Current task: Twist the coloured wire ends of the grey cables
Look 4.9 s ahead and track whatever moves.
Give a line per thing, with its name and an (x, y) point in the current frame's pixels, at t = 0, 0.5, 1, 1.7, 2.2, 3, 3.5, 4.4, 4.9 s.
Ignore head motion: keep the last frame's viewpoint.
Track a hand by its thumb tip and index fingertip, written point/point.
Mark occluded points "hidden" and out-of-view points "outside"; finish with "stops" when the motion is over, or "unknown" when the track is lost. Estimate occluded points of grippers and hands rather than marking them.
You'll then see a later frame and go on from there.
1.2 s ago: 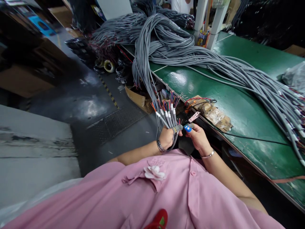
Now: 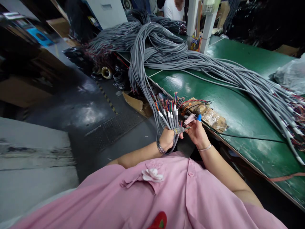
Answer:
left hand: (183, 129)/(182, 131) (181, 127)/(180, 131) (181, 127)/(180, 130) (181, 128)/(180, 131) (178, 128)/(177, 132) (179, 131)/(178, 134) (180, 128)/(179, 130) (180, 128)/(179, 133) (179, 123)/(177, 127)
right hand: (199, 116)/(190, 120) (195, 117)/(191, 118) (194, 118)/(188, 120) (197, 116)/(189, 119) (194, 120)/(187, 124) (182, 130)/(183, 132) (198, 118)/(189, 122) (199, 116)/(190, 121) (194, 117)/(190, 119)

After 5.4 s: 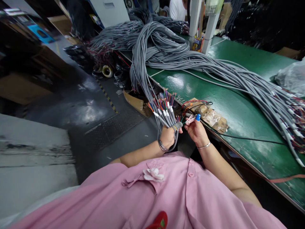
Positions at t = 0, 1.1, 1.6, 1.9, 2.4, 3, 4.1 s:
bundle of grey cables with coloured wire ends: (166, 118) (159, 122) (169, 136) (166, 139) (148, 133) (161, 123) (172, 130)
left hand: (181, 123)/(179, 127) (172, 129)/(175, 128) (181, 145)/(182, 143) (180, 150)/(180, 145) (160, 138)/(165, 140) (176, 133)/(180, 129) (184, 140)/(182, 142)
right hand: (197, 115)/(190, 118) (201, 130)/(198, 129) (178, 139)/(178, 135) (175, 143)/(177, 139) (187, 140)/(187, 137) (181, 140)/(179, 141) (182, 137)/(182, 137)

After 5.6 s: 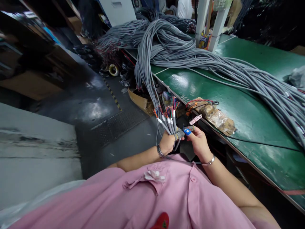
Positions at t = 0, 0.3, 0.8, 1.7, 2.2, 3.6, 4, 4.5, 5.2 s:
bundle of grey cables with coloured wire ends: (169, 124) (168, 123) (172, 124) (173, 119) (177, 118) (176, 117) (172, 119) stops
right hand: (186, 131)/(186, 131) (186, 131)/(187, 131) (188, 132)/(187, 130) (205, 116)/(195, 121) (203, 116)/(196, 120) (200, 117)/(195, 120) (202, 117)/(196, 120) (201, 117)/(196, 121) (204, 116)/(195, 120)

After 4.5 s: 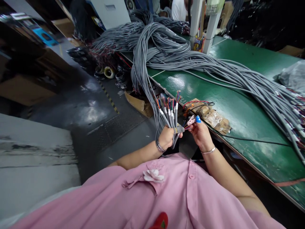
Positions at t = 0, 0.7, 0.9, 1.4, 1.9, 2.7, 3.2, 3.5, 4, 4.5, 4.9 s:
bundle of grey cables with coloured wire ends: (170, 118) (170, 119) (168, 120) (169, 118) (166, 120) (170, 124) (166, 121) (165, 120) (168, 119) (170, 120) (168, 121)
right hand: (198, 118)/(193, 122) (200, 117)/(192, 120) (199, 118)/(192, 121) (196, 120)/(192, 120) (200, 120)/(191, 123) (186, 130)/(186, 132) (186, 131)/(187, 132) (198, 123)/(191, 127) (196, 118)/(193, 122) stops

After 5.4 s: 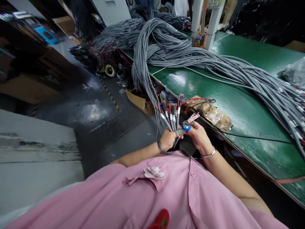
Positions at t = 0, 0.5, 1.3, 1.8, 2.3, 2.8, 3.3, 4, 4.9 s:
bundle of grey cables with coloured wire ends: (171, 122) (171, 122) (175, 115) (171, 118) (167, 118) (168, 117) (169, 116) (167, 118) (173, 122)
left hand: (185, 130)/(182, 134) (185, 131)/(181, 135) (188, 127)/(185, 131) (185, 128)/(181, 131) (182, 125)/(180, 128) (183, 125)/(181, 129) (184, 124)/(182, 129) (183, 125)/(181, 129) (185, 132)/(182, 136)
right hand: (186, 127)/(186, 124) (185, 127)/(189, 125) (200, 113)/(193, 118) (203, 114)/(191, 119) (198, 115)/(191, 119) (195, 116)/(192, 121) (199, 114)/(194, 118) (204, 114)/(192, 118) (185, 130)/(185, 131)

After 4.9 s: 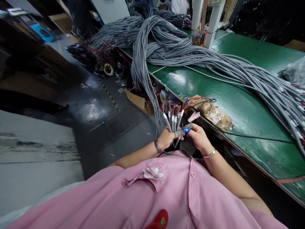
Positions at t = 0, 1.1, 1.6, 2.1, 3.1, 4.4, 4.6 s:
bundle of grey cables with coloured wire ends: (173, 122) (169, 121) (172, 115) (171, 118) (172, 123) (171, 117) (169, 116)
left hand: (185, 131)/(183, 136) (184, 130)/(181, 133) (187, 126)/(185, 127) (186, 128)/(184, 130) (185, 131)/(183, 133) (185, 128)/(183, 129) (184, 127)/(182, 128)
right hand: (185, 130)/(186, 131) (189, 127)/(187, 127) (200, 114)/(193, 117) (197, 122)/(189, 126) (187, 130)/(187, 130) (203, 113)/(193, 119) (198, 115)/(193, 118)

